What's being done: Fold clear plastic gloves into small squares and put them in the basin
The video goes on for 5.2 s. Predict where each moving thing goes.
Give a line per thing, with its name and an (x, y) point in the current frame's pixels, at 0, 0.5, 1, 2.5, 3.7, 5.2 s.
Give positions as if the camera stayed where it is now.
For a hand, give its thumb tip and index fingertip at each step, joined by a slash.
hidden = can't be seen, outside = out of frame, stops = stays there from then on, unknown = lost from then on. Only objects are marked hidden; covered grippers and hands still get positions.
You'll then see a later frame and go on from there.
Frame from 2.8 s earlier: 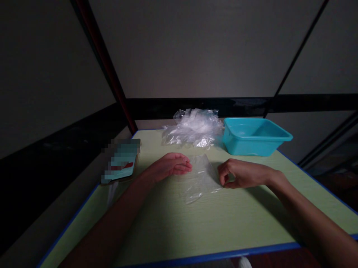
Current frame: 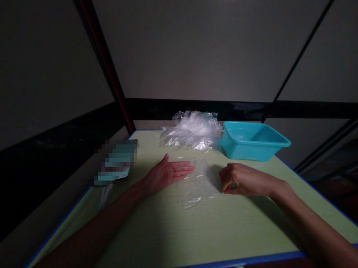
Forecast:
clear plastic glove: (199, 182) (198, 182) (197, 183) (196, 182) (194, 174) (191, 170)
left hand: (170, 153)/(191, 164) (168, 152)/(190, 165) (170, 154)/(190, 166) (172, 155)/(192, 167) (195, 225)/(206, 182) (186, 168)/(195, 168)
right hand: (226, 191)/(228, 198) (225, 192)/(232, 200) (226, 190)/(231, 199) (220, 186)/(216, 193) (216, 180)/(215, 184) (208, 161)/(208, 163)

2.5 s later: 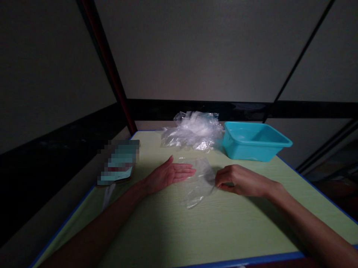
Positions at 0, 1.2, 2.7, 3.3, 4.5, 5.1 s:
clear plastic glove: (197, 182) (195, 174) (192, 170) stops
left hand: (174, 155)/(194, 167) (198, 224)/(208, 182) (188, 168)/(197, 168) (187, 161)/(193, 163) (181, 159)/(188, 163) (181, 159)/(188, 163)
right hand: (222, 186)/(218, 193) (218, 180)/(216, 184) (210, 161)/(209, 163) (207, 160)/(209, 159) (210, 163)/(210, 156) (194, 180)/(195, 161)

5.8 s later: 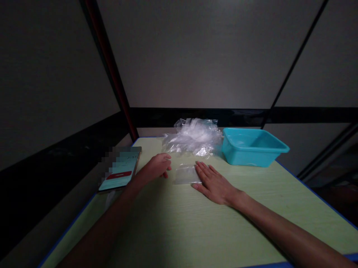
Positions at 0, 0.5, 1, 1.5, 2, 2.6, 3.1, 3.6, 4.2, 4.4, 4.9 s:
clear plastic glove: (192, 175) (196, 174) (195, 173) (195, 173) (197, 174) (197, 175) (193, 176) (190, 173) (194, 175) (198, 179) (200, 187)
left hand: (172, 163)/(174, 161) (200, 178)/(201, 167) (199, 179)/(194, 166) (195, 180)/(189, 165) (192, 182)/(189, 162) (183, 185)/(195, 167) (171, 168)/(174, 157) (210, 198)/(214, 177) (213, 213)/(216, 185) (214, 236)/(222, 196) (203, 201)/(204, 177)
right hand: (194, 186)/(195, 166) (199, 181)/(196, 167) (198, 182)/(198, 167) (198, 183)/(200, 167) (217, 165)/(211, 159) (216, 168)/(210, 161) (219, 181)/(211, 174) (221, 172)/(216, 165) stops

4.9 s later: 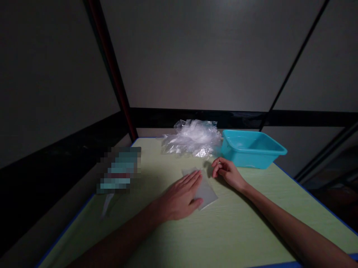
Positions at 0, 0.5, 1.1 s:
right hand: (220, 174)/(214, 167) (219, 176)/(212, 169) (219, 180)/(211, 183)

